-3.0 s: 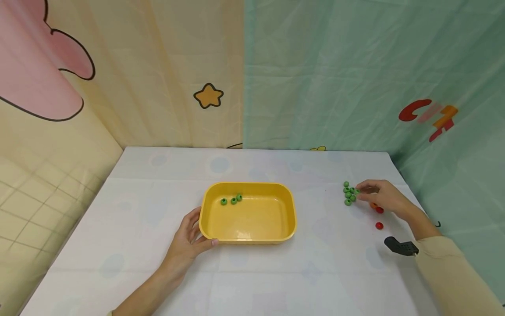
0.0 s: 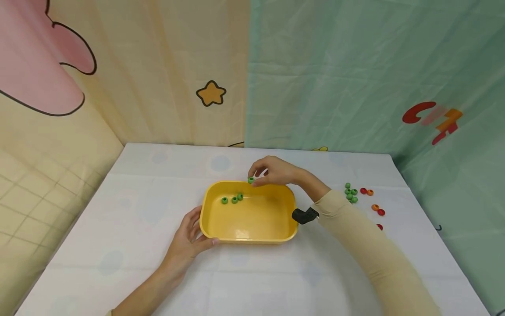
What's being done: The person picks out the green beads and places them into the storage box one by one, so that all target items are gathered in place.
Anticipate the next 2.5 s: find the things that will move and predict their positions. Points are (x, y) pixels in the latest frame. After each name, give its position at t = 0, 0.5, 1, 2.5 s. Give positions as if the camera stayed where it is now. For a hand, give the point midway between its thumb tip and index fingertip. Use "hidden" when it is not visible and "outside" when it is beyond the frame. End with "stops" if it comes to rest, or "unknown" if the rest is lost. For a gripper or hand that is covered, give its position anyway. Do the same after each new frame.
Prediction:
green bead: (251, 181) (234, 181) (235, 208) (235, 208)
right hand: (248, 183) (232, 184) (250, 182) (308, 183)

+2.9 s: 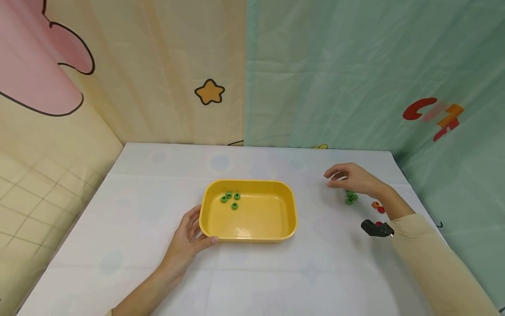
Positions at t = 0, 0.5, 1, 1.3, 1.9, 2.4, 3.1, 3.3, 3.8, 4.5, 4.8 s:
green bead: (354, 197) (354, 197) (354, 197) (355, 197) (357, 196) (346, 187) (321, 180) (313, 180) (297, 178) (271, 179) (260, 178)
right hand: (325, 181) (348, 189) (356, 197) (356, 199) (357, 198) (346, 189) (321, 182) (312, 181) (296, 180) (270, 181) (259, 181)

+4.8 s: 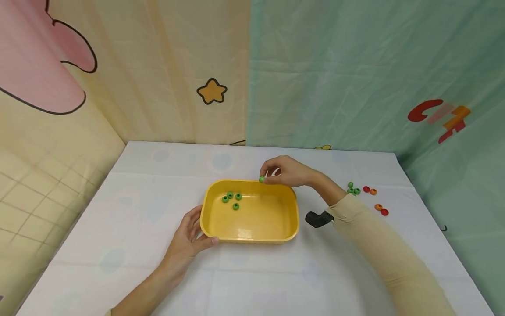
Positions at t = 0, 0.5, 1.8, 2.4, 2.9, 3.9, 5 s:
green bead: (262, 179) (242, 180) (218, 221) stops
right hand: (261, 181) (239, 182) (279, 180) (303, 182) (322, 181) (357, 181) (356, 193)

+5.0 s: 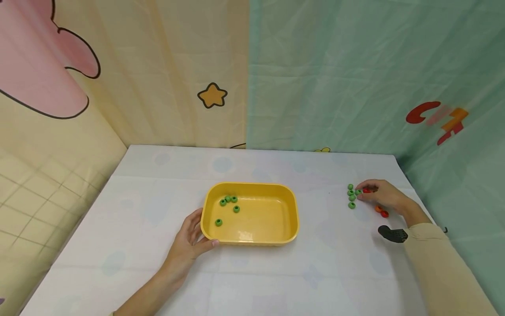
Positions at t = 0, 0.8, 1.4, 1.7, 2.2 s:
green bead: (358, 191) (358, 183) (344, 179) (337, 179) (325, 178)
right hand: (356, 195) (357, 186) (343, 182) (335, 181) (323, 181)

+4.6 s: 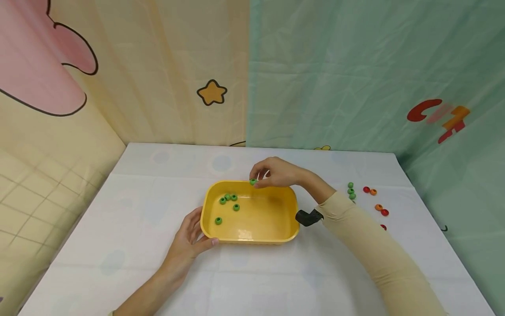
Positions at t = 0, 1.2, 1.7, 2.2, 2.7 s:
green bead: (253, 183) (248, 203) stops
right hand: (251, 185) (260, 186) (279, 184) (298, 184) (320, 181)

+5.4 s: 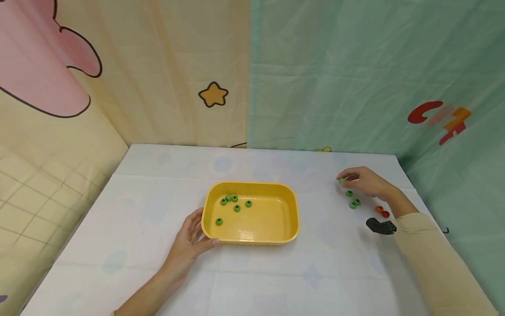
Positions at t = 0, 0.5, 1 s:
green bead: (342, 180) (328, 179) (314, 179)
right hand: (338, 182) (325, 182) (311, 182)

